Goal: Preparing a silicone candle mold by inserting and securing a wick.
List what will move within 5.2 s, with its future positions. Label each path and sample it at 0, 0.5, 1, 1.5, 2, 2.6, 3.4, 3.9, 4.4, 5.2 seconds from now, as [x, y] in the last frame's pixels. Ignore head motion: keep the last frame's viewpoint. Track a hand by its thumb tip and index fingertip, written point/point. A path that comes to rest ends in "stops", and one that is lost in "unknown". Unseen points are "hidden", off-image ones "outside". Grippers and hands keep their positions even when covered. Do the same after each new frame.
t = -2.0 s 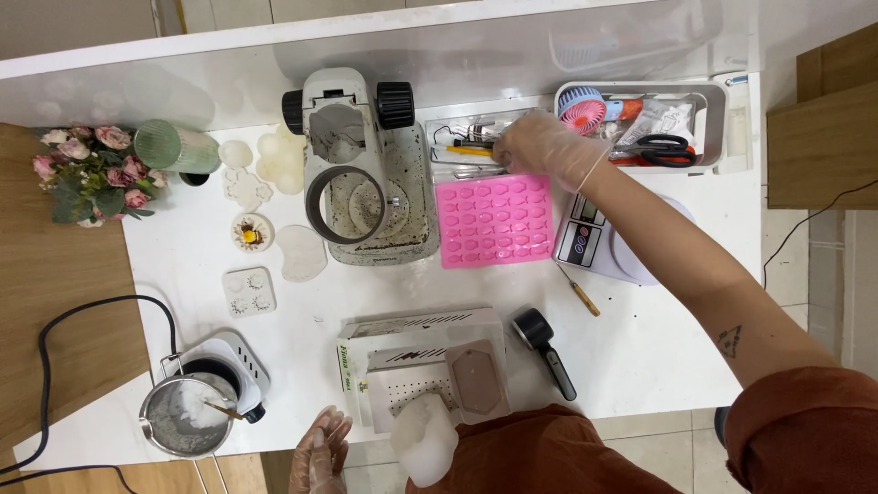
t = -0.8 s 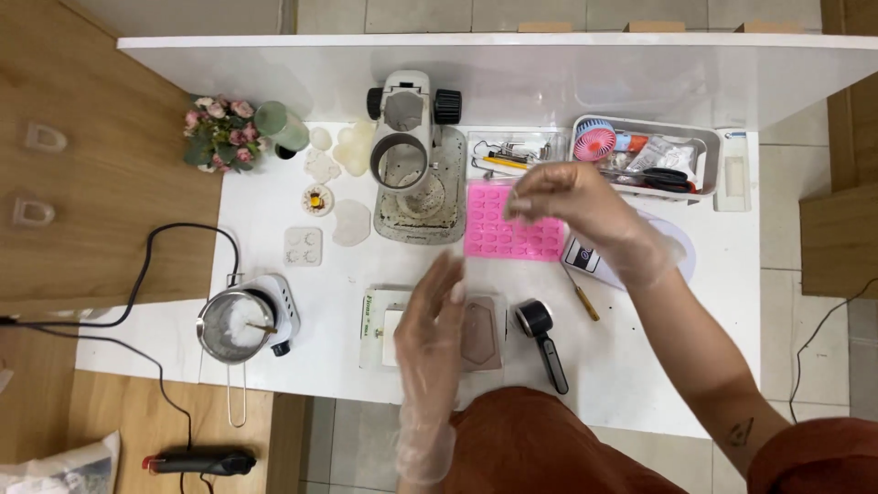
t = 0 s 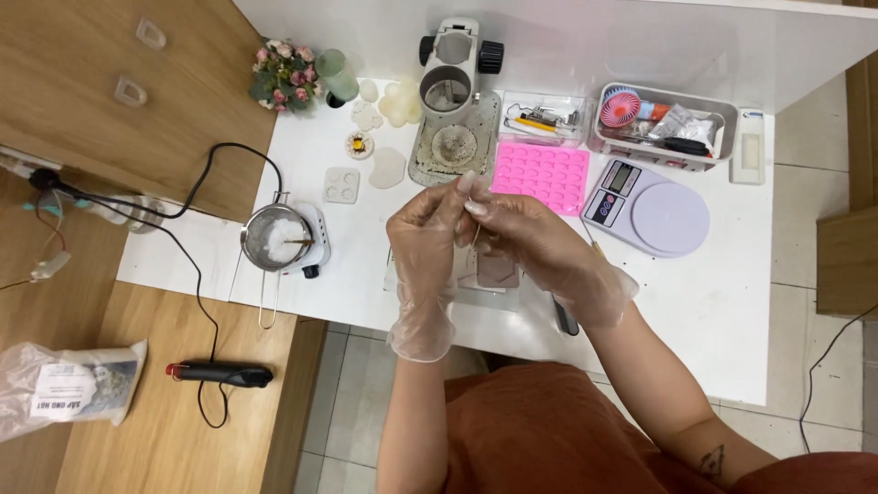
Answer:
translucent white silicone mold: [446, 262] [446, 262] [446, 262] [446, 262] [446, 262] [446, 262] [446, 262] [446, 262] [446, 262] [405, 277]
candle wick with metal tab: [476, 231] [405, 271] [369, 281] [417, 310] [522, 337] [536, 364] [524, 331] [536, 333] [554, 316] [527, 333]
left hand: [464, 184]/[473, 183] [402, 238]/[420, 240] [336, 232]/[369, 235] [395, 241]/[422, 237] [506, 272]/[551, 278] [532, 390]/[543, 383] [500, 376]/[542, 390] [482, 414]/[481, 375] [419, 491]/[343, 453] [408, 291]/[393, 256]
right hand: [476, 206]/[464, 229] [421, 257]/[420, 282] [395, 316]/[391, 342] [437, 372]/[449, 365] [523, 379]/[538, 384] [550, 351]/[554, 349] [564, 317]/[541, 307] [540, 315]/[529, 306] [553, 296]/[548, 287] [539, 327]/[535, 318]

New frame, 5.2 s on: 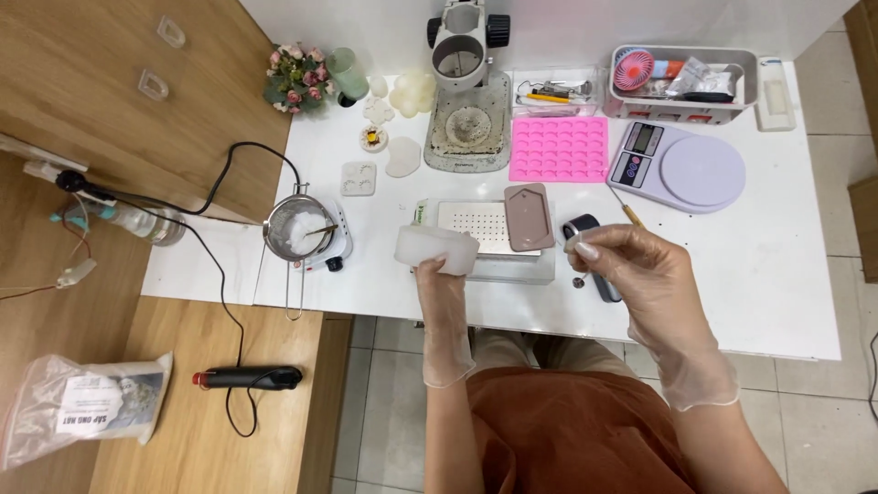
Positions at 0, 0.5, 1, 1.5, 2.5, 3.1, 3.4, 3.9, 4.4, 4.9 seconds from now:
translucent white silicone mold: [436, 250] [515, 245] [532, 226] [541, 246] [554, 265] [552, 264] [552, 259] [556, 260] [559, 257] [531, 251]
candle wick with metal tab: [576, 259] [547, 236] [549, 220] [545, 233] [550, 254] [546, 255] [540, 239] stops
left hand: [442, 255]/[422, 233] [477, 231]/[479, 185] [506, 219]/[479, 179] [505, 217]/[499, 199] [512, 225]/[514, 231] [513, 221]/[511, 230] [512, 216]/[505, 231] [521, 216]/[521, 227] [529, 221]/[524, 218] [495, 221]/[494, 218]
right hand: [588, 249]/[582, 242] [556, 211]/[553, 206] [573, 214]/[575, 206] [564, 245]/[570, 226] [576, 272]/[585, 246] [566, 277]/[577, 246] [569, 271]/[581, 235] [560, 268]/[572, 231] [561, 255]/[578, 232] [548, 254]/[553, 231]

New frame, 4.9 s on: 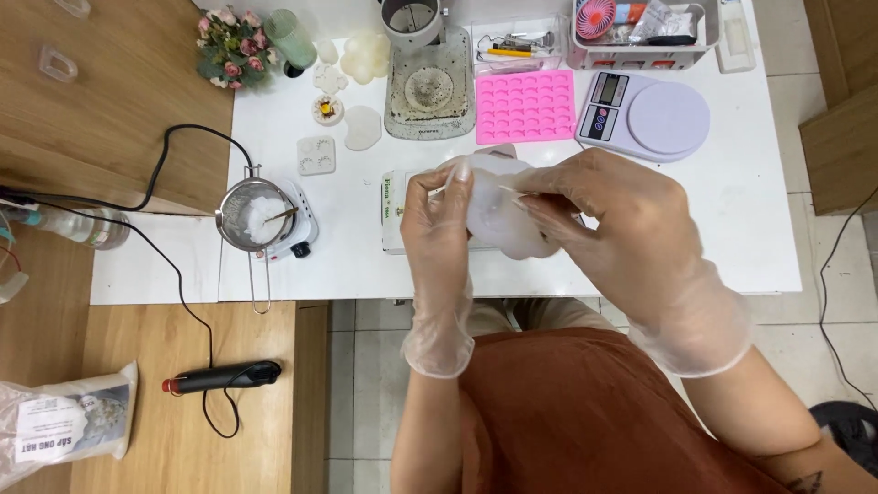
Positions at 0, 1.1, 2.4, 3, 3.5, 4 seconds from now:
translucent white silicone mold: [502, 206] [467, 205] stops
candle wick with metal tab: [513, 193] [487, 223] [479, 240] [501, 243] [497, 242] [508, 246]
wooden-handled needle tool: hidden [583, 146] [606, 173] [502, 208] [502, 230] [516, 244]
left hand: [462, 177]/[461, 173] [497, 238]/[477, 212] [467, 223]/[466, 211] [488, 229]/[486, 221] [482, 231]/[489, 220] [494, 243]/[490, 224]
right hand: [521, 206]/[525, 180] [493, 223]/[490, 219] [607, 194]/[615, 185] [511, 223]/[505, 222] [514, 233]/[507, 212] [525, 246]/[521, 224]

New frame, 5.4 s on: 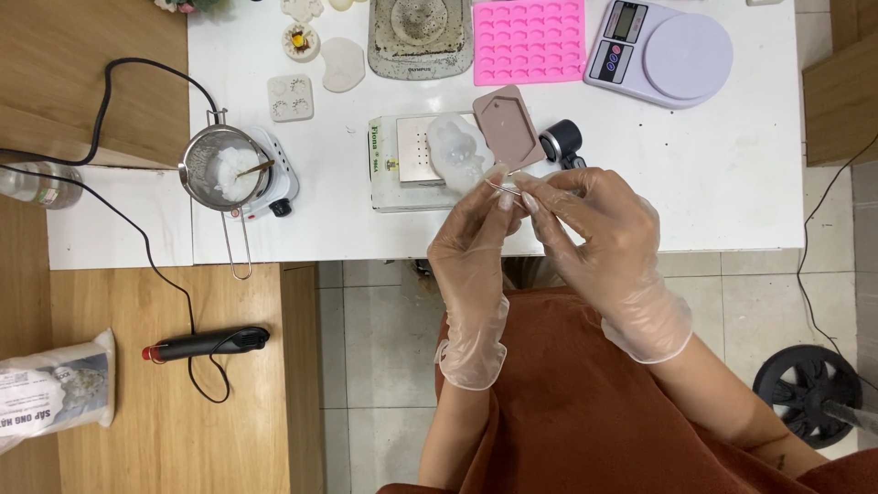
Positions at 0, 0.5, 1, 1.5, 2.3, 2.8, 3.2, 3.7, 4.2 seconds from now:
candle wick with metal tab: [510, 199] [511, 197] [513, 194] [505, 194] [491, 210] [500, 200] [509, 175] [515, 163] [517, 168]
wooden-handled needle tool: [532, 200] [533, 199] [533, 196] [530, 207] [520, 221] [526, 213] [528, 183] [538, 171] [543, 176]
left hand: [504, 202]/[497, 174] [505, 202]/[497, 175] [512, 202]/[499, 170] [499, 197]/[501, 179] [491, 210]/[493, 199] [496, 199]/[496, 182] [493, 206]/[423, 140] [463, 173]/[485, 113] [452, 143]/[455, 131]
right hand: [534, 204]/[530, 179] [535, 204]/[531, 178] [539, 205]/[539, 183] [533, 214]/[531, 186] [516, 225]/[497, 229] [520, 214]/[510, 205] [524, 188]/[516, 177] [530, 178]/[524, 170] [534, 182]/[527, 177]

